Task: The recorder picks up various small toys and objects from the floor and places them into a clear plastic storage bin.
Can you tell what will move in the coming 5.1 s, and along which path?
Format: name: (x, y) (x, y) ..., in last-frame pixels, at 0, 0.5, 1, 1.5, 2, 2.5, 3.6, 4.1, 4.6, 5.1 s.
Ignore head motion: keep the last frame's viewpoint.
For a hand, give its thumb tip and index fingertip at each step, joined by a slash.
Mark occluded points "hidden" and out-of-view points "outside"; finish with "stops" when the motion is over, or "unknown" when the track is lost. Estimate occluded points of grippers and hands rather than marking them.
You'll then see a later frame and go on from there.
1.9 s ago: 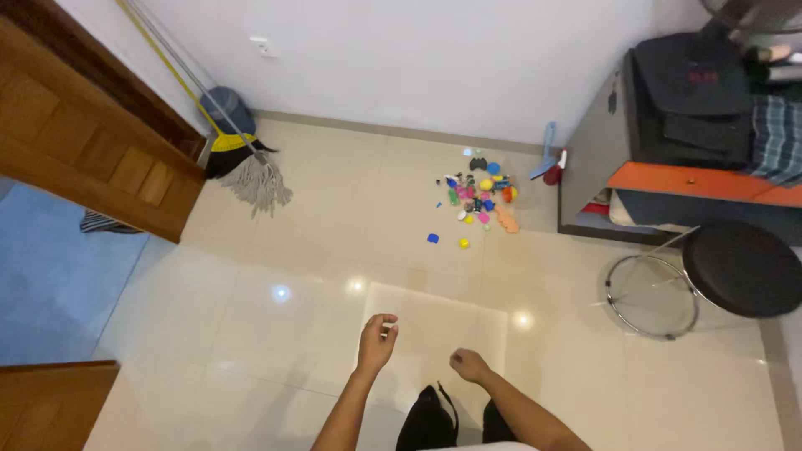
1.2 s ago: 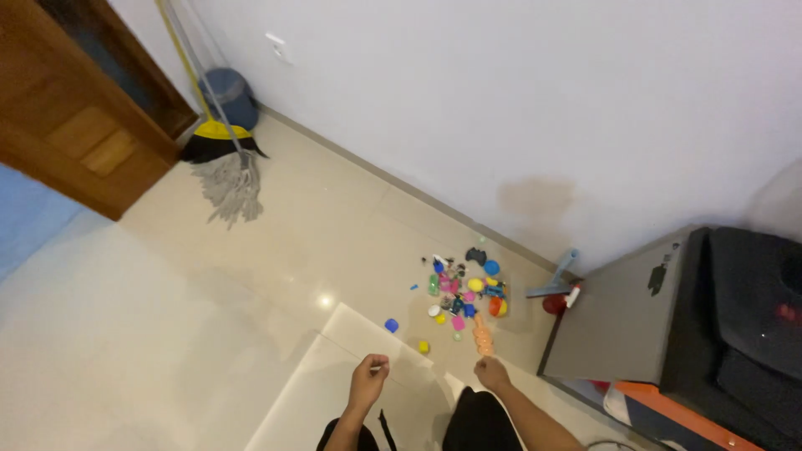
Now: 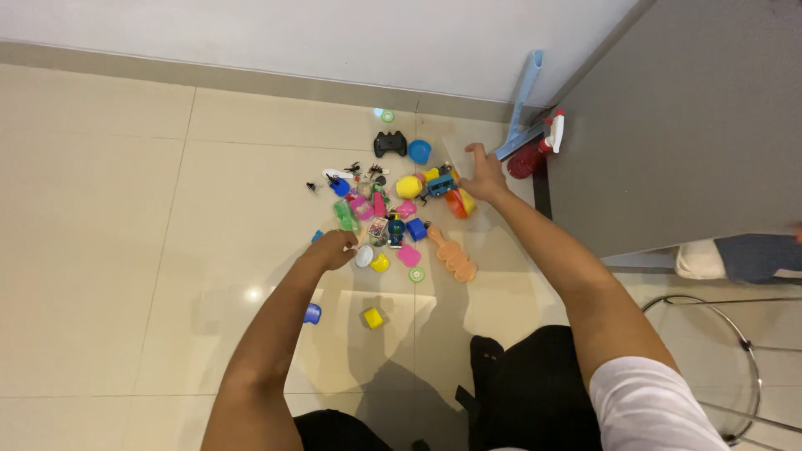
clear plastic storage bin: (474, 157) (459, 137) (385, 134) (314, 179) (251, 204) (236, 237) (320, 170) (319, 162) (308, 161) (339, 179)
black and red toy controller: (390, 143) (390, 143) (390, 143) (390, 143) (390, 143) (351, 153) (171, 131) outside hidden hidden
left hand: (354, 253)/(355, 243) (346, 239)/(348, 230) (332, 186)/(328, 171) (269, 190)/(269, 180) (198, 216)/(206, 215) (171, 256)/(185, 252) (255, 181)/(271, 183) (253, 177)/(270, 178) (252, 185)/(261, 183) (279, 196)/(285, 191)
right hand: (456, 184)/(468, 149) (461, 165)/(461, 129) (436, 118)/(442, 101) (427, 183)/(427, 173) (422, 173)/(417, 156) (412, 160)/(403, 134) (347, 34)/(344, 33) (351, 135)/(345, 121) (344, 162)/(340, 152) (336, 183)/(331, 160)

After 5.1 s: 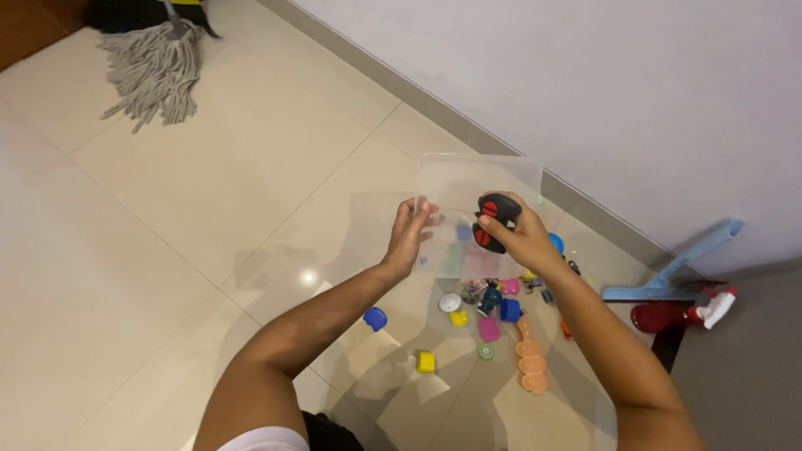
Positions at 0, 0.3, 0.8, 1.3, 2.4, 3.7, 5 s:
clear plastic storage bin: (477, 217) (500, 236) (493, 222) (447, 221) (470, 190) (420, 201) (490, 236)
black and red toy controller: (495, 222) (500, 207) (475, 192) (403, 195) (450, 180) (401, 186) (468, 218)
translucent green toy: (454, 258) (454, 258) (454, 258) (454, 258) (454, 258) (450, 245) (487, 195)
left hand: (424, 204)/(426, 202) (451, 221)/(450, 213) (451, 221)/(442, 211) (412, 219)/(402, 215) (426, 195)/(425, 189) (375, 202)/(378, 201) (451, 227)/(452, 222)
right hand: (482, 220)/(485, 199) (487, 209)/(493, 194) (479, 191)/(484, 189) (418, 190)/(420, 191) (583, 220)/(587, 212) (440, 263)/(440, 234) (479, 208)/(507, 199)

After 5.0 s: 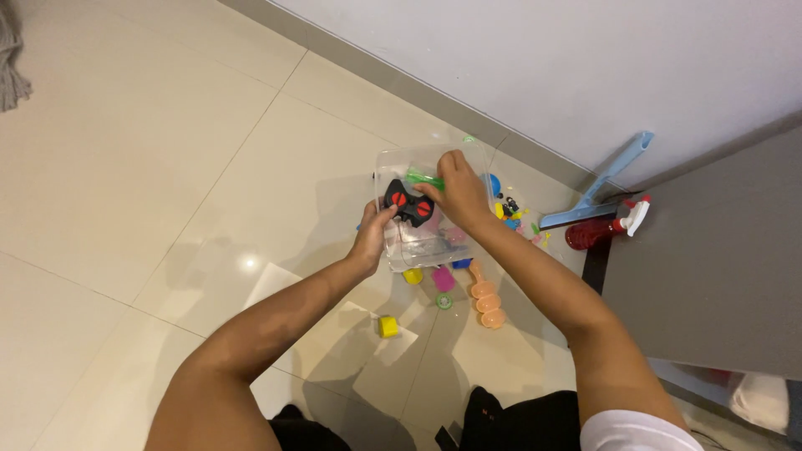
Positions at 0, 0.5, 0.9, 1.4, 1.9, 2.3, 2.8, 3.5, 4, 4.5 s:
clear plastic storage bin: (432, 210) (436, 211) (423, 192) (431, 208) (417, 192) (406, 189) (409, 193) (377, 182) (389, 186) (389, 176)
black and red toy controller: (409, 203) (408, 215) (400, 204) (406, 207) (394, 197) (381, 190) (384, 196) (349, 189) (359, 191) (364, 184)
translucent green toy: (425, 180) (408, 180) (394, 167) (411, 175) (391, 169) (377, 162) (386, 165) (351, 162) (358, 160) (356, 156)
blue and white cartoon figure toy: (439, 255) (439, 255) (439, 255) (439, 255) (439, 255) (439, 255) (439, 255) (439, 255) (435, 262) (462, 188)
left hand: (392, 207)/(393, 200) (393, 206)/(396, 202) (378, 194)/(383, 193) (395, 212)/(395, 202) (384, 206)/(382, 199) (373, 201)/(370, 195) (376, 206)/(373, 197) (343, 199)/(336, 193) (351, 201)/(347, 193) (355, 195)/(352, 190)
right hand: (417, 185)/(445, 171) (422, 196)/(425, 180) (417, 216)/(425, 196) (422, 230)/(410, 201) (439, 215)/(425, 196) (439, 211)/(441, 200) (441, 223)/(439, 215) (467, 184)/(467, 181) (442, 260)/(429, 254) (449, 198)/(457, 178)

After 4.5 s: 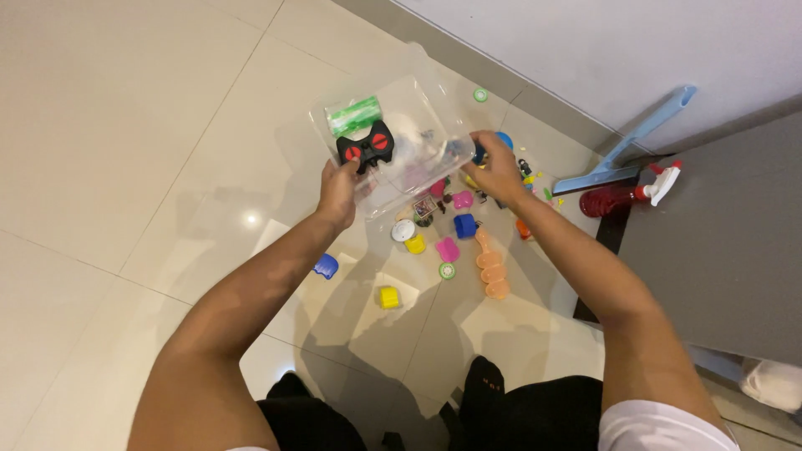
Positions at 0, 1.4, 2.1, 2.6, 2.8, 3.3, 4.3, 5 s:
clear plastic storage bin: (393, 138) (426, 155) (430, 167) (434, 165) (434, 168) (437, 170) (449, 198) (357, 190)
black and red toy controller: (366, 147) (398, 160) (401, 171) (403, 170) (402, 167) (405, 167) (420, 193) (325, 194)
translucent green toy: (355, 115) (394, 125) (393, 138) (401, 140) (402, 136) (412, 133) (419, 164) (319, 164)
blue and white cartoon figure toy: (474, 152) (434, 178) (429, 139) (413, 210) (407, 209) (404, 217) (431, 236) (355, 228)
left hand: (357, 159)/(354, 153) (388, 170)/(383, 162) (390, 174)/(385, 163) (392, 174)/(389, 168) (393, 176)/(391, 171) (395, 171)/(392, 170) (398, 176)/(409, 182) (305, 194)/(312, 186)
right hand: (459, 162)/(468, 140) (441, 193)/(432, 167) (431, 162)/(439, 126) (421, 229)/(410, 201) (417, 228)/(405, 194) (418, 230)/(405, 214) (446, 174)/(429, 153) (463, 166)/(460, 155)

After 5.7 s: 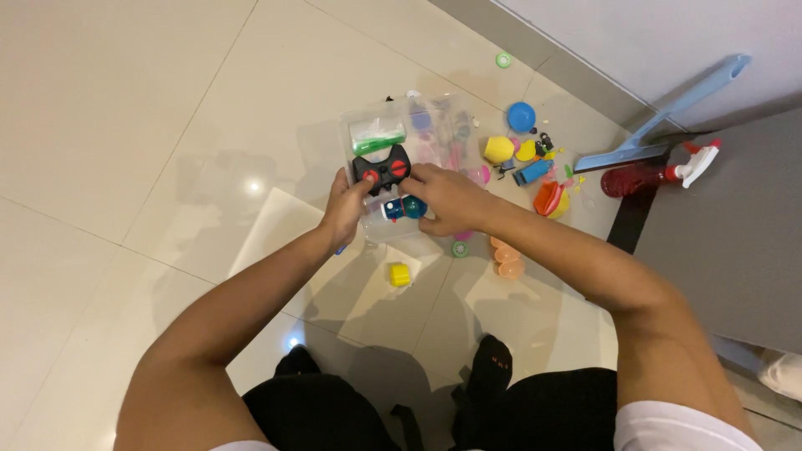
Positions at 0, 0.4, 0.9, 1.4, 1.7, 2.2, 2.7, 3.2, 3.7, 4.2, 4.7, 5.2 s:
clear plastic storage bin: (411, 167) (417, 161) (409, 156) (372, 137) (356, 133) (359, 140) (376, 161) (380, 159) (372, 156) (375, 159) (392, 170) (396, 177)
black and red toy controller: (382, 170) (387, 166) (384, 164) (341, 144) (328, 138) (330, 149) (348, 161) (351, 163) (344, 158) (345, 163) (364, 172) (370, 178)
translucent green toy: (377, 137) (383, 134) (377, 127) (327, 113) (311, 107) (315, 120) (340, 128) (342, 133) (333, 127) (336, 132) (359, 141) (365, 143)
blue and white cartoon figure toy: (405, 208) (395, 214) (393, 211) (360, 190) (351, 182) (350, 194) (361, 204) (360, 208) (356, 203) (357, 207) (370, 216) (373, 220)
round yellow toy cup: (499, 150) (499, 150) (499, 150) (499, 150) (499, 150) (504, 152) (498, 132) (489, 120) (503, 183) (517, 185) stops
peach plastic scalloped mold with handle: (505, 256) (505, 256) (505, 256) (505, 256) (505, 256) (505, 256) (505, 256) (505, 256) (505, 256) (547, 230) (481, 136) (444, 167)
left hand: (371, 177)/(367, 168) (376, 176)/(373, 167) (370, 171)/(369, 162) (324, 147)/(325, 144) (306, 139)/(313, 135) (307, 150)/(313, 144) (323, 156)/(335, 157) (323, 157)/(336, 157) (315, 153)/(329, 155) (319, 157)/(331, 157) (339, 165)/(348, 170) (344, 169)/(353, 171)
right hand: (426, 223)/(406, 196) (416, 231)/(390, 203) (420, 223)/(394, 207) (483, 171)/(478, 157) (508, 209)/(505, 186) (501, 173)/(495, 141) (490, 148)/(501, 118) (480, 138)/(482, 103) (509, 195)/(517, 187) (514, 233)/(532, 226) (468, 142)/(481, 127) (436, 172)/(452, 152)

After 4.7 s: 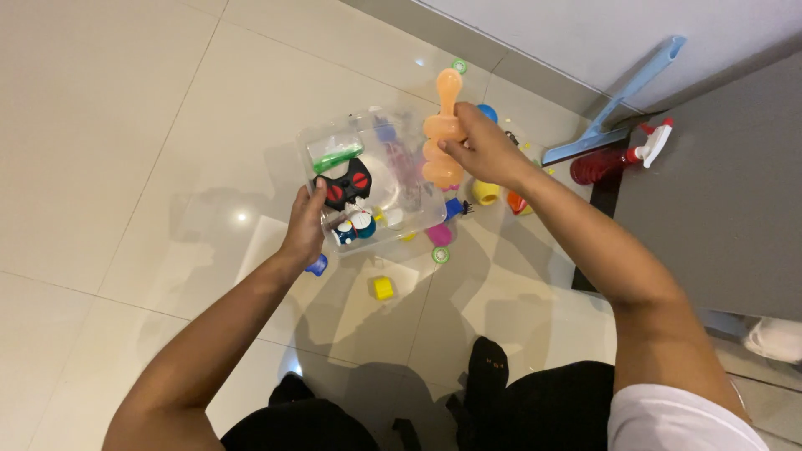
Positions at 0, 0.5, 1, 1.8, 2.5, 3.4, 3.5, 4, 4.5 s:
clear plastic storage bin: (372, 179) (377, 185) (342, 172) (321, 175) (333, 190) (361, 205) (363, 210) (382, 225) (376, 224)
black and red toy controller: (345, 184) (352, 189) (326, 178) (317, 179) (328, 196) (352, 222) (356, 227) (385, 240) (386, 241)
translucent green toy: (336, 154) (343, 156) (303, 156) (298, 166) (304, 188) (332, 221) (336, 231) (370, 251) (367, 252)
blue and white cartoon figure toy: (356, 227) (360, 230) (346, 213) (337, 206) (350, 223) (381, 226) (386, 227) (412, 215) (412, 222)
peach plastic scalloped mold with handle: (444, 135) (416, 171) (377, 163) (361, 166) (363, 175) (362, 170) (360, 174) (375, 183) (369, 185)
orange and red toy bowl stack: (519, 202) (519, 202) (519, 202) (537, 164) (411, 140) (362, 194) (362, 194) (349, 207) (346, 206)
left hand: (319, 180)/(329, 184) (325, 184)/(334, 184) (281, 182)/(291, 181) (275, 185)/(284, 192) (299, 217)/(291, 220) (328, 228)/(321, 202) (329, 237)/(323, 212) (347, 241)/(340, 241) (354, 248)/(356, 229)
right hand: (442, 142)/(453, 126) (415, 175)/(429, 154) (518, 115)/(526, 106) (542, 173)/(541, 164) (424, 135)/(408, 123) (375, 194)/(373, 187) (376, 195)/(375, 187) (361, 207)/(362, 198) (357, 214)/(356, 204)

